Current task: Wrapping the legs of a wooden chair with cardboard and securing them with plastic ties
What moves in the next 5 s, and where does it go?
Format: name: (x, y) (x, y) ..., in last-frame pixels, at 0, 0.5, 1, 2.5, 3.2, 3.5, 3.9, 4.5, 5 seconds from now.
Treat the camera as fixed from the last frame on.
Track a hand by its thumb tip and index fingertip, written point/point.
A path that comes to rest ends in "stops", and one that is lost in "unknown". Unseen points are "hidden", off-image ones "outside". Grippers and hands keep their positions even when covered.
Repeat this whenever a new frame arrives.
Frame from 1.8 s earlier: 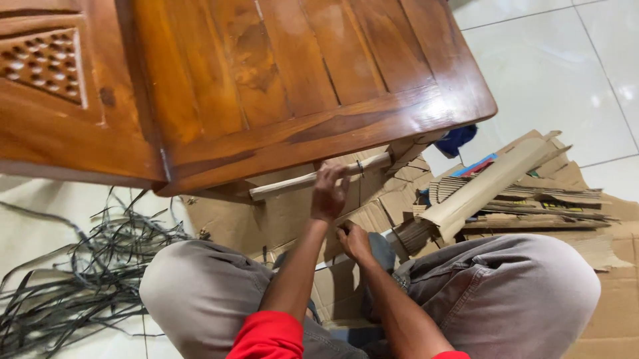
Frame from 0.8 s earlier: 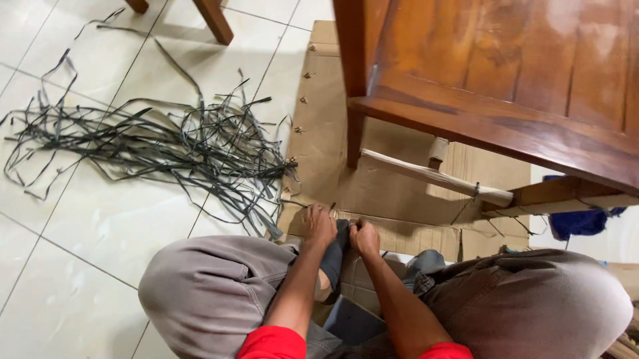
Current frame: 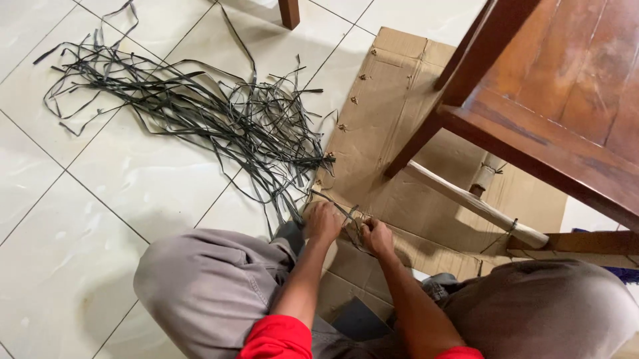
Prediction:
black plastic tie: (349, 221) (353, 226) (384, 222) (439, 239) (456, 221) (457, 212) (453, 207) (455, 208) (449, 206)
left hand: (335, 215)/(331, 205) (340, 199)/(336, 184) (376, 230)/(380, 228) (445, 208)/(458, 188) (456, 206)/(456, 198) (459, 200)/(454, 199) (463, 196)/(456, 191) (468, 196)/(456, 183) (468, 185)/(464, 187)
right hand: (362, 227)/(365, 225) (369, 237)/(371, 234) (399, 208)/(397, 214) (442, 235)/(441, 238) (456, 225)/(451, 230) (464, 213)/(471, 225) (460, 207)/(465, 217) (460, 212)/(457, 208) (442, 214)/(439, 205)

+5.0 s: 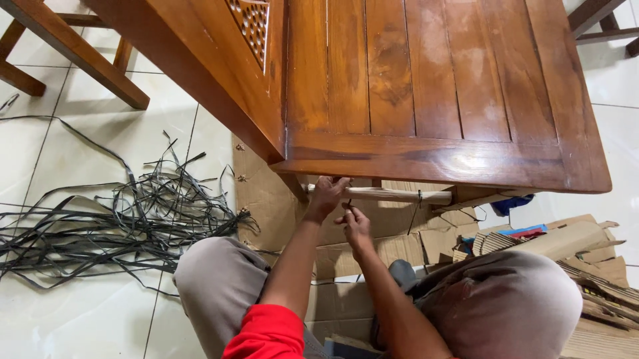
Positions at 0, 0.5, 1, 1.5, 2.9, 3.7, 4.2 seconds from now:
black plastic tie: (348, 202) (346, 200) (346, 198) (349, 197) (355, 193) stops
left hand: (351, 179)/(351, 181) (348, 183)/(349, 182) (349, 190)/(352, 187) (351, 190)/(353, 187) (352, 195)/(351, 195) (354, 191)/(350, 188) (355, 194)/(354, 190)
right hand: (347, 211)/(343, 204) (347, 214)/(347, 210) (356, 212)/(349, 198) (347, 204)/(346, 201) (358, 191)/(362, 193) (355, 196)/(353, 197) (360, 190)/(359, 192)

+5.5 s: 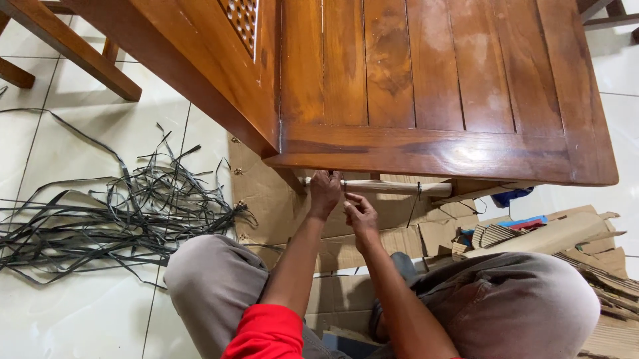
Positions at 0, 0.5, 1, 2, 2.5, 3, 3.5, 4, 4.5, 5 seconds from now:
left hand: (335, 173)/(337, 173) (346, 174)/(347, 178) (351, 176)/(351, 176) (343, 183)/(344, 179) (344, 182)/(347, 177) (345, 185)/(345, 179) (345, 183)/(345, 181) (341, 180)/(343, 179) (340, 178)/(342, 177) (336, 182)/(340, 179)
right hand: (345, 204)/(346, 196) (354, 191)/(352, 184) (347, 185)/(349, 182) (352, 179)/(356, 178) (353, 183)/(351, 181) (354, 184)/(351, 181) (353, 182)/(351, 180) (352, 191)/(351, 191) (349, 207)/(347, 206) (337, 234)/(337, 233)

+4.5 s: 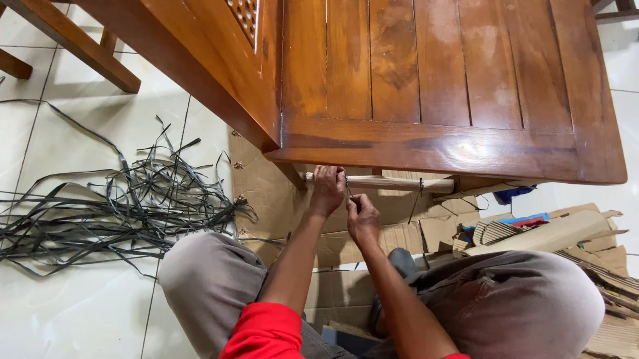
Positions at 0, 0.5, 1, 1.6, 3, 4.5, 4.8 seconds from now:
black plastic tie: hidden hidden hidden (282, 255) (304, 229) (385, 235) (395, 210)
left hand: (342, 174)/(343, 173) (338, 178)/(342, 175) (305, 208)/(309, 200) (259, 238)/(252, 223) (301, 221)/(305, 213) (398, 209)/(403, 202) (395, 203)/(401, 197)
right hand: (351, 203)/(348, 202) (339, 231)/(338, 229) (323, 249)/(324, 245) (301, 257)/(302, 253) (316, 223)/(309, 223) (385, 239)/(385, 238) (399, 214)/(395, 209)

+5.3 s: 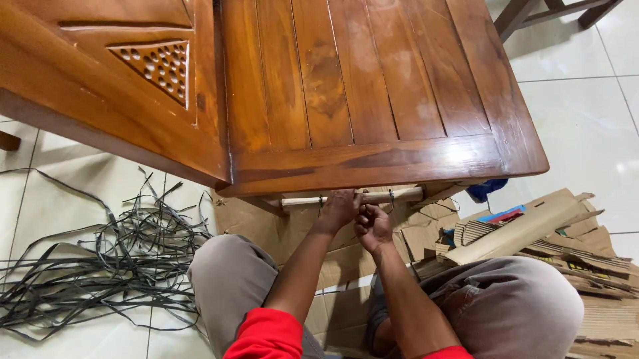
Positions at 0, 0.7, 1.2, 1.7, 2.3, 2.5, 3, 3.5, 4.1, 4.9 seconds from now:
left hand: (360, 197)/(356, 197) (361, 201)/(361, 198) (365, 198)/(360, 199) (367, 195)/(360, 199) (356, 194)/(362, 186) (363, 197)/(361, 190) (366, 201)/(366, 201) (363, 203)/(368, 190) stops
right hand: (367, 206)/(368, 207) (362, 208)/(363, 203) (363, 210)/(364, 204) (360, 210)/(369, 209) (365, 209)/(368, 207) (364, 208)/(363, 210) (368, 205)/(369, 205) (373, 212)/(384, 216) (366, 213)/(370, 204) (366, 213)/(369, 214)

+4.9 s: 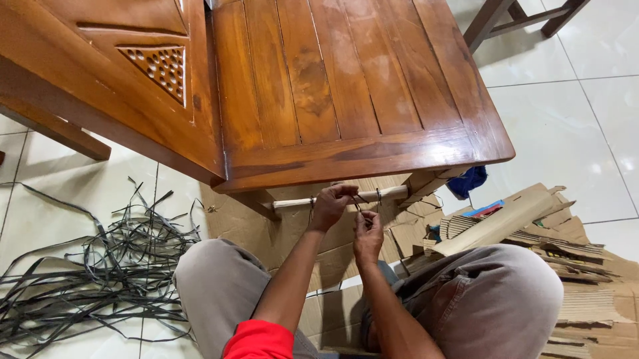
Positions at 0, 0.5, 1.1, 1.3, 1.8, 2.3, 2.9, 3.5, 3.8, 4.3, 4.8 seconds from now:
left hand: (353, 198)/(358, 189) (352, 196)/(354, 191) (355, 204)/(358, 203) (353, 205)/(356, 204) (351, 205)/(357, 199) (352, 204)/(359, 195) (354, 207)/(354, 203) (345, 190)/(343, 190) (342, 189)/(337, 193) (337, 181)/(331, 194) (341, 181)/(336, 195)
right hand: (359, 213)/(362, 215) (357, 217)/(355, 211) (355, 206)/(355, 204) (356, 207)/(356, 205) (356, 209)/(356, 208) (358, 208)/(355, 206) (362, 205)/(359, 204) (354, 205)/(355, 205) (351, 209)/(352, 206) stops

